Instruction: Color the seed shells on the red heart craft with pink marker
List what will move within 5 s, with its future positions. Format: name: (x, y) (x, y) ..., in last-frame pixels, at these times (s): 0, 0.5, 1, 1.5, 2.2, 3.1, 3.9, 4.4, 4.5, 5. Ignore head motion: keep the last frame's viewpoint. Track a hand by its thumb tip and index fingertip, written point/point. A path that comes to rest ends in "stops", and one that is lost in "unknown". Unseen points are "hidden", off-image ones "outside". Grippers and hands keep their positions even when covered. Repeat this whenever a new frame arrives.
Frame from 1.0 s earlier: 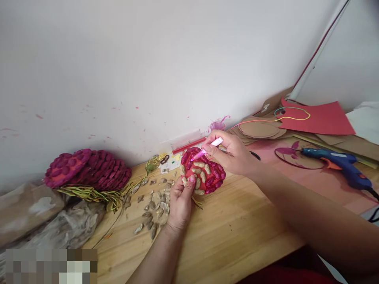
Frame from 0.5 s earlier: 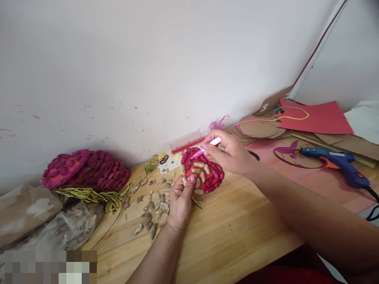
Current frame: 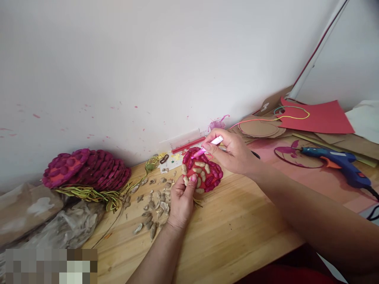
pink and white marker: (207, 147) (206, 149) (208, 147) (204, 153) stops
left hand: (195, 176)/(199, 171) (197, 176)/(200, 180) (198, 176)/(199, 181) (196, 174)/(199, 177) (196, 174)/(197, 170) (194, 173)/(195, 174) stops
right hand: (203, 145)/(206, 148) (202, 148)/(206, 149) (204, 144)/(208, 148) (201, 152)/(204, 153) stops

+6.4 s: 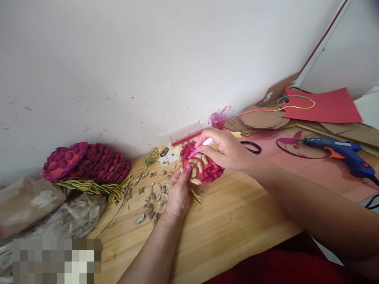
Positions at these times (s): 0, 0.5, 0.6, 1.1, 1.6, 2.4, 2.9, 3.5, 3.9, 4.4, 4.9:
pink and white marker: (201, 148) (201, 148) (201, 147) (202, 148) (203, 144) (197, 154) (201, 148) (203, 142) (215, 126) (222, 109) (219, 112)
left hand: (195, 164)/(196, 165) (195, 164)/(196, 165) (194, 164)/(195, 165) (195, 165)/(195, 166) (194, 164)/(195, 166) (195, 166)/(198, 170) (195, 166)/(197, 167) (202, 169)/(200, 165) (199, 166)/(199, 162) (203, 168)/(204, 168) (203, 168)/(203, 170)
right hand: (198, 146)/(199, 147) (199, 146)/(199, 147) (199, 145)/(200, 146) (198, 145)/(200, 146) (200, 143)/(201, 143) (194, 156)/(195, 156) (198, 146)/(200, 147) (200, 140)/(202, 143) (212, 124)/(213, 126) (218, 109)/(222, 110) (215, 115)/(219, 115)

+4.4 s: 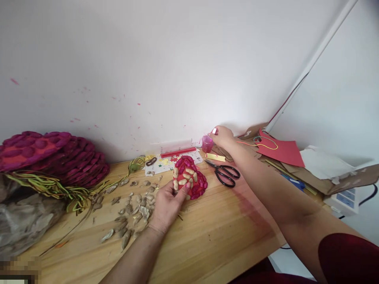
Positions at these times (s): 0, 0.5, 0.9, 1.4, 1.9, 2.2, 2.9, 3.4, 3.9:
pink and white marker: (213, 134) (209, 135) (208, 137) (213, 131) (196, 163) (200, 170) (200, 171) (203, 168) (204, 168)
right hand: (210, 133)/(212, 135) (206, 138)/(209, 138) (205, 137)/(208, 139) (209, 129)/(212, 134) (192, 161)/(197, 161) (198, 169)/(198, 169) (198, 170)/(198, 170) (200, 169)/(200, 169) (201, 169)/(201, 169)

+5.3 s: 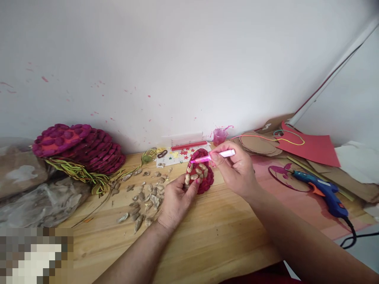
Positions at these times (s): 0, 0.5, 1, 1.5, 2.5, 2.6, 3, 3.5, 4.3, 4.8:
red heart craft with seed shells: (200, 170) (200, 171) (200, 170) (200, 170) (195, 168) stops
pink and white marker: (213, 156) (214, 155) (212, 156) (212, 162) (205, 173) (205, 174) (204, 176) (208, 171) (210, 177) (210, 176)
right hand: (213, 153)/(214, 155) (213, 153)/(214, 154) (212, 155)/(212, 157) (209, 161)/(209, 161) (201, 175)/(201, 175) (202, 176)/(201, 175) (201, 180)/(201, 178) (206, 174)/(204, 173) (205, 180)/(203, 179) (207, 178)/(205, 177)

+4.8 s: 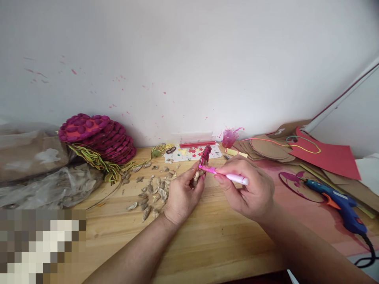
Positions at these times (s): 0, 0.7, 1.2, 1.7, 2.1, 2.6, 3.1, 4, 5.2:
pink and white marker: (223, 174) (225, 171) (228, 171) (233, 166) (229, 170) (232, 167) (228, 167) (223, 161) (241, 142)
left hand: (202, 178)/(202, 178) (200, 178)/(201, 164) (201, 179)/(201, 163) (202, 179)/(202, 162) (201, 179)/(202, 163) (201, 179)/(203, 165) (201, 178)/(202, 164) (208, 176)/(206, 177) (206, 174)/(203, 175)
right hand: (218, 175)/(218, 174) (218, 171)/(223, 169) (219, 172)/(225, 171) (224, 167)/(229, 165) (220, 170)/(227, 171) (222, 168)/(228, 167) (221, 167)/(226, 167) (220, 161)/(221, 160) (240, 139)/(242, 139)

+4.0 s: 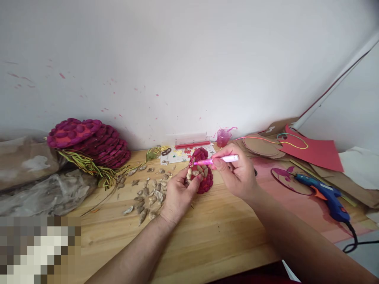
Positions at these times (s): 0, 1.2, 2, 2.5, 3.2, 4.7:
pink and white marker: (216, 160) (233, 141) (228, 130) (225, 131) (210, 157) (203, 169)
right hand: (213, 160)/(214, 159) (232, 139)/(234, 138) (223, 131)/(226, 130) (221, 131)/(225, 132) (209, 152)/(212, 152) (202, 170)/(201, 169)

